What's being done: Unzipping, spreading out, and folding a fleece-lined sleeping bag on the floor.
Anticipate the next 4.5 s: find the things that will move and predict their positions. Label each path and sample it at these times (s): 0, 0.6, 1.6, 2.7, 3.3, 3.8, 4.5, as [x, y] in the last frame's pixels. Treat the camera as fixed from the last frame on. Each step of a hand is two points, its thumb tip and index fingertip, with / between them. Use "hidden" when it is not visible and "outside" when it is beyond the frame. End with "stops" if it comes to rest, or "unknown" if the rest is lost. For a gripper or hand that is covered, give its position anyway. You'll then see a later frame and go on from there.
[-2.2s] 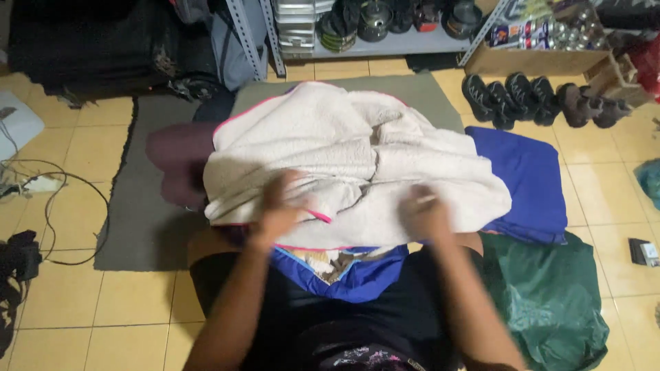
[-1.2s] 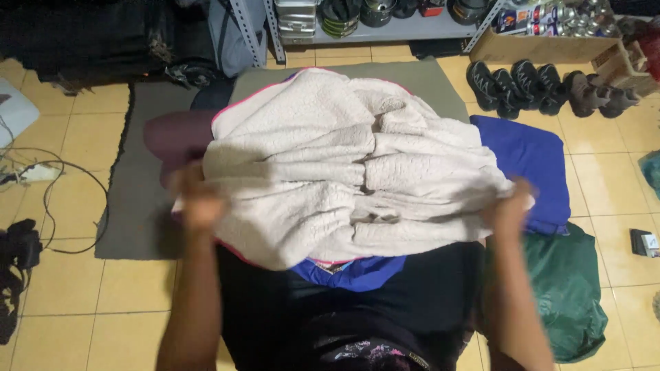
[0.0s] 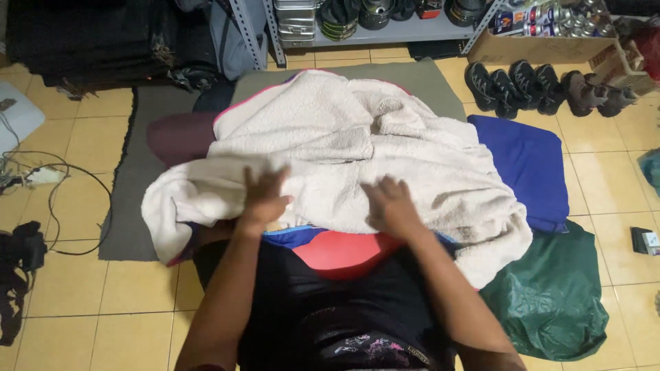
cream fleece-lined blue sleeping bag with pink trim: [345, 177] [346, 193] [343, 195] [346, 190] stops
left hand: [291, 200]/[286, 170] [317, 209]/[316, 199] [319, 187]/[329, 187] [348, 203]/[336, 188] [345, 201]/[334, 186] [354, 215]/[346, 193] [351, 201]/[350, 196]
right hand: [367, 219]/[365, 189] [364, 211]/[364, 201] [348, 212]/[350, 200] [361, 209]/[360, 211] [368, 240]/[371, 253] [344, 203]/[368, 154] [360, 201]/[372, 187]

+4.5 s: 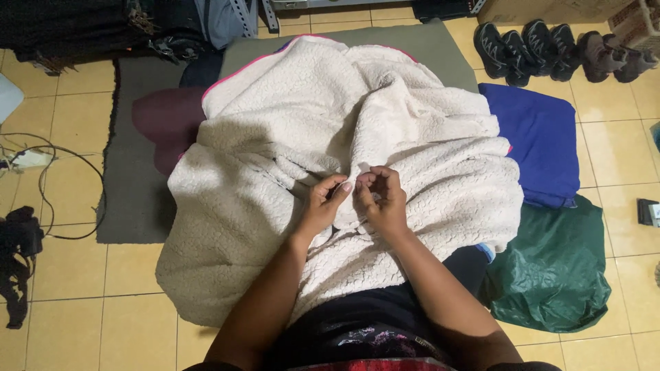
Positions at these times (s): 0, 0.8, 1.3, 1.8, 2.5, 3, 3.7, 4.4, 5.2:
left hand: [351, 185]/[349, 179] [352, 186]/[351, 181] [333, 172]/[337, 172] [325, 171]/[329, 173] [296, 166]/[300, 165] [291, 170]/[291, 170] [354, 179]/[359, 187] [348, 176]/[346, 169] [354, 185]/[356, 186]
right hand: [360, 185]/[373, 169] [372, 187]/[383, 173] [359, 234]/[343, 219] [353, 207]/[348, 189] [425, 157]/[422, 159] [422, 155]/[419, 160] [356, 205]/[357, 208] [372, 185]/[378, 198] [364, 187]/[364, 203]

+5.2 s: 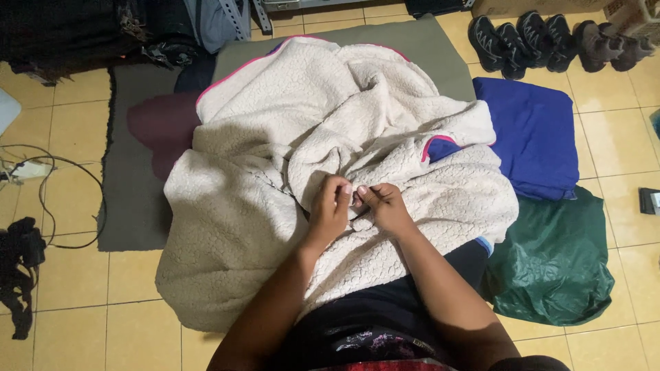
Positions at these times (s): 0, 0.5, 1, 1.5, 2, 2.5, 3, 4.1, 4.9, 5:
cream fleece-lined blue sleeping bag with pink trim: [338, 177] [341, 181] [345, 182] [337, 185] [336, 196] [331, 203] [327, 207] [330, 208] [322, 209] [320, 210]
left hand: [347, 185]/[349, 186] [247, 180]/[254, 193] [114, 210]/[100, 211] [337, 192]/[338, 183] [325, 206]/[320, 208] [313, 159]/[308, 168] [306, 165]/[333, 161] [318, 182]/[321, 166] [329, 178]/[325, 171] [336, 182]/[332, 176]
right hand: [358, 186]/[358, 203] [361, 184]/[360, 197] [353, 212]/[358, 220] [341, 250]/[330, 243] [361, 170]/[366, 161] [358, 199]/[356, 191] [383, 156]/[382, 150] [336, 222]/[354, 217] [389, 160]/[419, 136] [370, 171]/[393, 146]

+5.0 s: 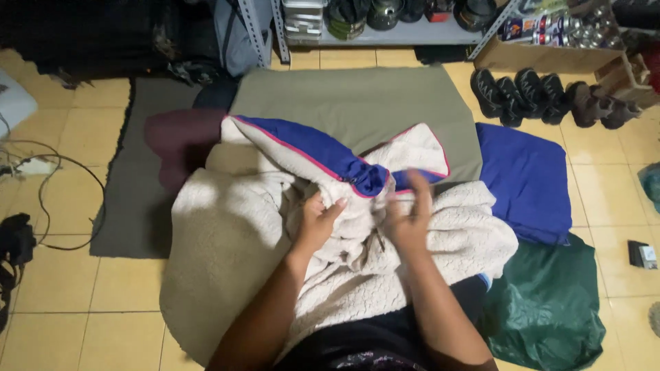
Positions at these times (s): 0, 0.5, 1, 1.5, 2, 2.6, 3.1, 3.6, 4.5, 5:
cream fleece-lined blue sleeping bag with pink trim: [330, 229] [334, 234] [340, 232] [341, 230] [338, 234] [339, 235] [341, 234] stops
left hand: [347, 203]/[344, 197] [348, 202]/[342, 201] [380, 225]/[378, 216] [374, 215]/[375, 214] [291, 185]/[296, 193] [255, 190]/[235, 166] [318, 161]/[324, 180] [353, 183]/[360, 190] [375, 204]/[360, 177] [368, 198]/[353, 173]
right hand: [382, 195]/[405, 173] [380, 194]/[379, 196] [374, 193]/[379, 187] [372, 195]/[380, 185] [376, 195]/[384, 187] [385, 196]/[388, 186] [440, 185]/[445, 180] [377, 215]/[383, 207] [379, 213]/[384, 209] [408, 208]/[409, 208]

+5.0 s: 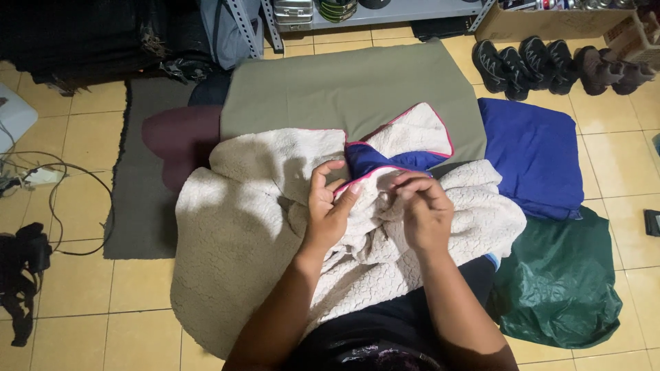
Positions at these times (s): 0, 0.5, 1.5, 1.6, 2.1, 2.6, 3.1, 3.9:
left hand: [359, 184]/[343, 159] [366, 186]/[348, 159] [366, 188]/[350, 159] [365, 188]/[349, 159] [368, 190]/[352, 161] [369, 191]/[353, 162] [360, 185]/[344, 159] [371, 192]/[355, 162]
right hand: [401, 193]/[402, 192] [377, 202]/[392, 192] [381, 198]/[399, 187] [384, 197]/[399, 187] [382, 198]/[396, 187] [384, 197]/[397, 188] [405, 192]/[415, 179] [389, 194]/[403, 183]

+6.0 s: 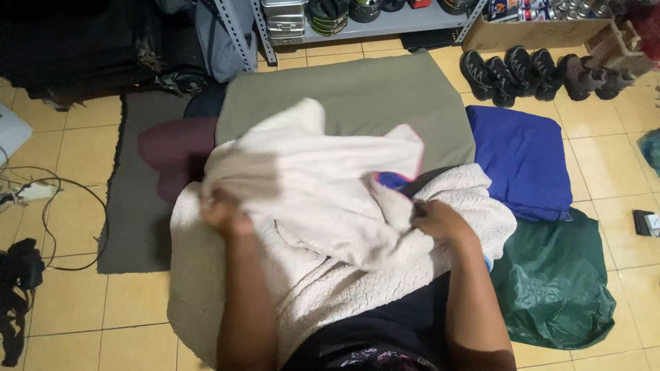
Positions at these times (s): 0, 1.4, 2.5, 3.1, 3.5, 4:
left hand: [215, 193]/[207, 187] [344, 236]/[332, 233] [348, 196]/[352, 205] [352, 205]/[352, 209] [362, 204]/[358, 207] [355, 203]/[356, 198]
right hand: [408, 222]/[414, 214] [383, 196]/[394, 195] [367, 201]/[373, 194] [375, 202]/[378, 202] [387, 199]/[392, 202] [381, 201]/[383, 205]

